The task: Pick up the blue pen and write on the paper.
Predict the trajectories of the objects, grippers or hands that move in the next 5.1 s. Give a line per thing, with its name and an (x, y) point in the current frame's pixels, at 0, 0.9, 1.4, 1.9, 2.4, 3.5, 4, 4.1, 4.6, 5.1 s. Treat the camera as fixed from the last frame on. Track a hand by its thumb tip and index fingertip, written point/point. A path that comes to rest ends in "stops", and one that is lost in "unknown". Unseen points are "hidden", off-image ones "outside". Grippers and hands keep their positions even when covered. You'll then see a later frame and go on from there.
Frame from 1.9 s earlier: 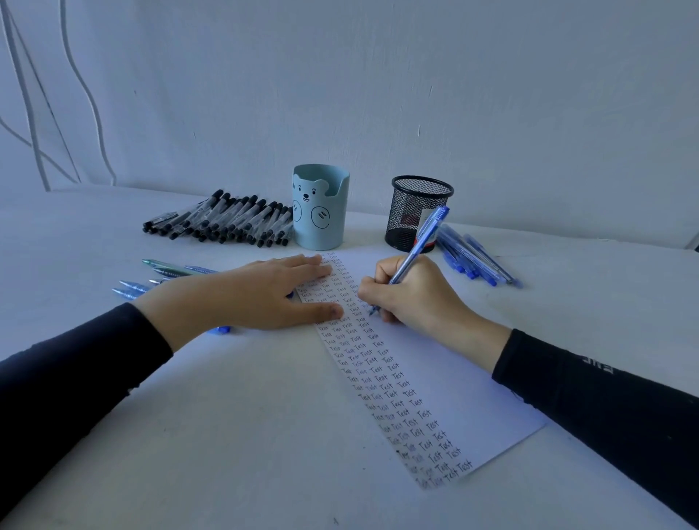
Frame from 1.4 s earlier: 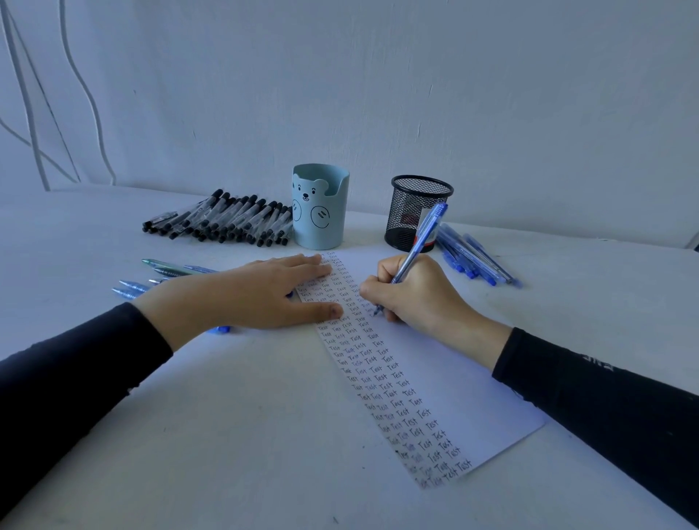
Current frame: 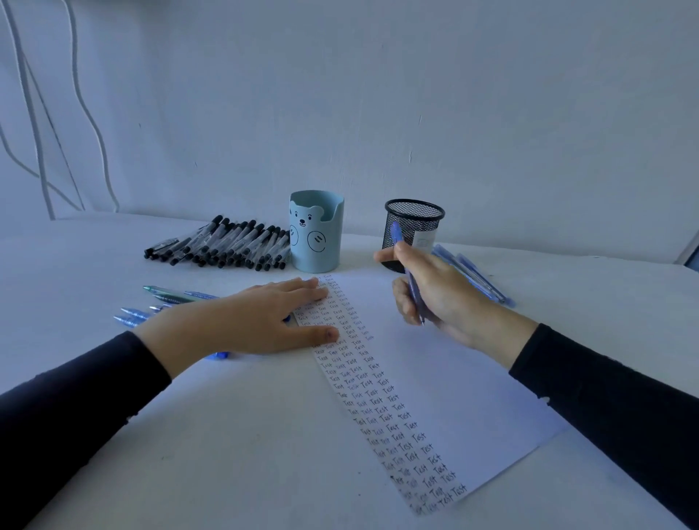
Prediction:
blue retractable pen: (408, 273) (494, 210) (468, 273) hidden hidden hidden hidden hidden hidden hidden
blue retractable pen: (200, 295) (235, 303) (254, 307) (324, 286) (343, 305) (424, 275) (413, 285) stops
left hand: (337, 335)/(332, 288) (328, 299)/(332, 289) (260, 311)/(264, 308) (317, 290)/(326, 280) (303, 279)/(318, 274) (336, 341)/(342, 301) stops
right hand: (393, 244)/(372, 262) (486, 216)/(487, 209) (460, 266)/(469, 288) (412, 261)/(406, 270) (382, 299)/(379, 293) (406, 244)/(368, 282) (361, 308)/(385, 329) (361, 309)/(385, 328) stops

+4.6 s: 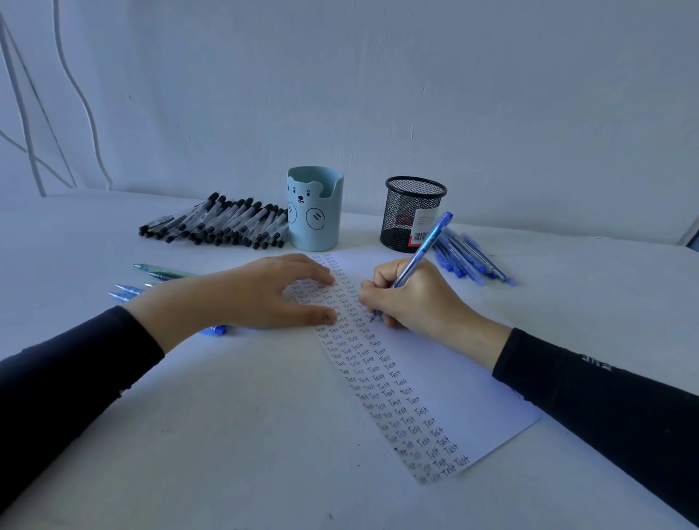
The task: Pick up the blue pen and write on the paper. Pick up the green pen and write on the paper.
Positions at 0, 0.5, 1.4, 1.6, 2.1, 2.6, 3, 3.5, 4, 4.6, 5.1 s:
blue retractable pen: (413, 264) (411, 263) (414, 261) (430, 257) (405, 258) (434, 204) (482, 239) hidden hidden hidden hidden
green pen: (167, 272) (167, 272) (167, 272) (167, 272) (167, 272) (167, 272) (167, 272) (167, 272) (167, 272) (190, 277) (342, 304)
left hand: (336, 317)/(341, 279) (336, 318)/(341, 280) (337, 317)/(341, 279) (336, 318)/(342, 279) (336, 318)/(343, 280) (334, 319)/(340, 282) (336, 317)/(342, 281) (336, 319)/(344, 279) (257, 282)/(261, 275) (227, 279)/(234, 278) (341, 294)/(344, 293)
right hand: (359, 289)/(383, 306) (362, 292)/(386, 310) (367, 291)/(391, 309) (372, 261)/(385, 295) (396, 222)/(372, 234) (440, 184)/(435, 180) (470, 236)/(476, 236) (443, 244)/(443, 243) (391, 279)/(388, 276) stops

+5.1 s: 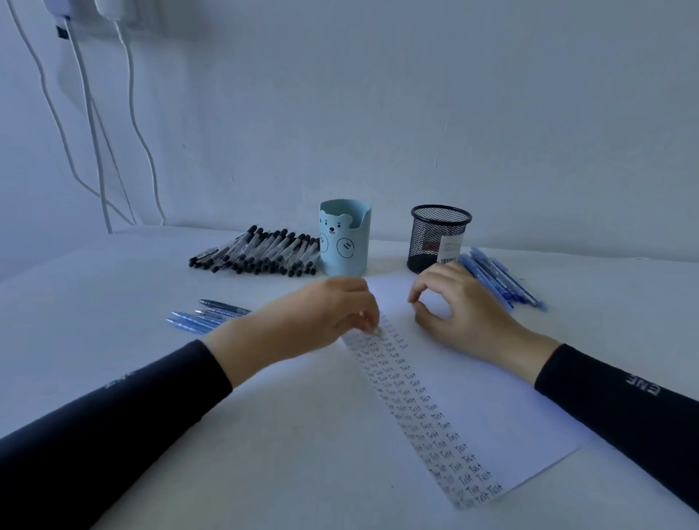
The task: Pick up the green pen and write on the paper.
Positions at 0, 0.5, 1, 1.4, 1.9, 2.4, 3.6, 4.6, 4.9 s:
green pen: (374, 330) (353, 310) (467, 270) (453, 279) (436, 297) (444, 295) (433, 298) (644, 356) hidden
left hand: (371, 320)/(374, 319) (311, 263)/(324, 252) (356, 329)/(358, 300) (364, 345)/(364, 300) (366, 351)/(364, 300) (363, 343)/(364, 300) (361, 357)/(363, 300) (451, 366)/(449, 343) outside
right hand: (417, 304)/(414, 303) (377, 326)/(379, 319) (456, 223)/(438, 225) (430, 259)/(398, 280) (389, 311)/(421, 335) (387, 300)/(419, 329) (389, 319)/(422, 333) (497, 312)/(515, 361) outside

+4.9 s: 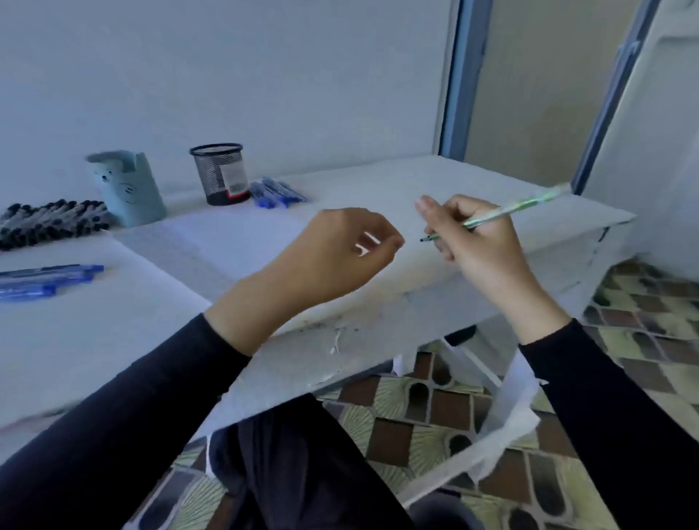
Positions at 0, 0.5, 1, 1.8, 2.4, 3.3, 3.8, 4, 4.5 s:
green pen: (494, 214) (604, 462) outside hidden hidden hidden hidden hidden hidden
blue retractable pen: hidden hidden hidden hidden hidden (55, 270) (144, 205) (214, 193) (217, 194)
left hand: (395, 238)/(400, 243) (536, 430)/(531, 433) (491, 480)/(481, 488) (491, 477)/(490, 484) (476, 315)/(481, 317) (69, 203)/(77, 205) (44, 186)/(55, 188) (132, 218)/(141, 218) (180, 233)/(184, 228)
right hand: (424, 194)/(433, 236) (564, 436)/(549, 440) outside (497, 512)/(497, 508) (500, 307)/(492, 297) (89, 261)/(106, 259) (146, 155)/(146, 160) (197, 146)/(191, 148) (201, 155)/(188, 166)

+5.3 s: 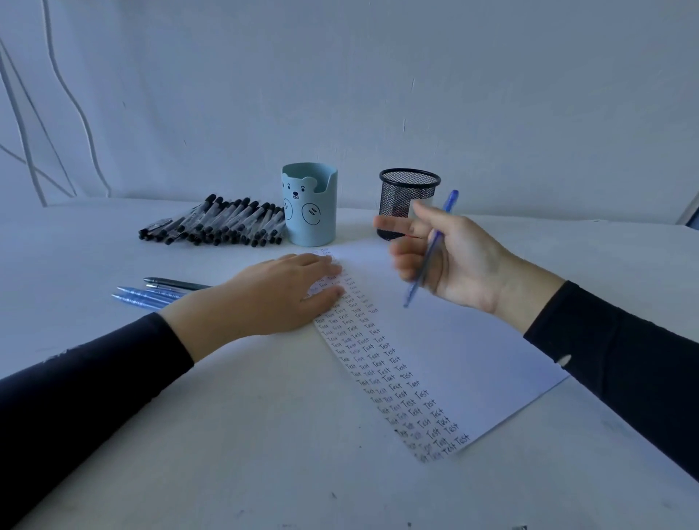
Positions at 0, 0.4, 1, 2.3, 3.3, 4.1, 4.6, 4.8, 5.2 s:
blue retractable pen: (431, 249) (414, 256) (415, 254) (416, 253) (433, 246) (415, 243) (470, 174) (512, 181) (490, 243)
right hand: (408, 201)/(371, 226) (375, 256)/(357, 275) (364, 283)/(393, 293) (365, 285)/(396, 296) (375, 261)/(394, 283) (410, 216)/(403, 206) (477, 154)/(474, 146) (513, 177)/(523, 178) (493, 241)/(499, 252)

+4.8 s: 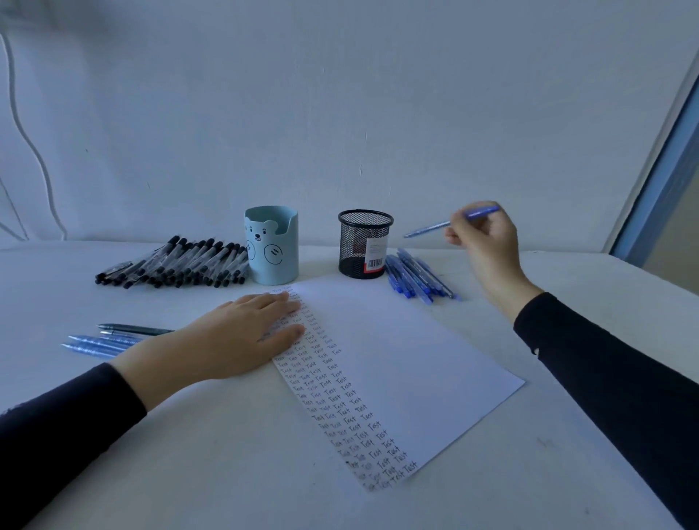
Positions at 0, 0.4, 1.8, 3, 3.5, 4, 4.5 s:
blue retractable pen: (452, 222) (441, 275) hidden hidden hidden hidden hidden
blue retractable pen: hidden hidden (152, 340) (398, 292) (372, 272) (369, 299) (372, 291)
left hand: (305, 325)/(304, 297) (305, 330)/(303, 299) (241, 326)/(245, 321) (299, 358)/(307, 319) stops
right hand: (452, 218)/(460, 219) (443, 274)/(450, 283) (354, 307)/(356, 309) (403, 232)/(361, 248) (365, 248)/(332, 272) (332, 311)/(362, 328) (324, 314)/(355, 338)

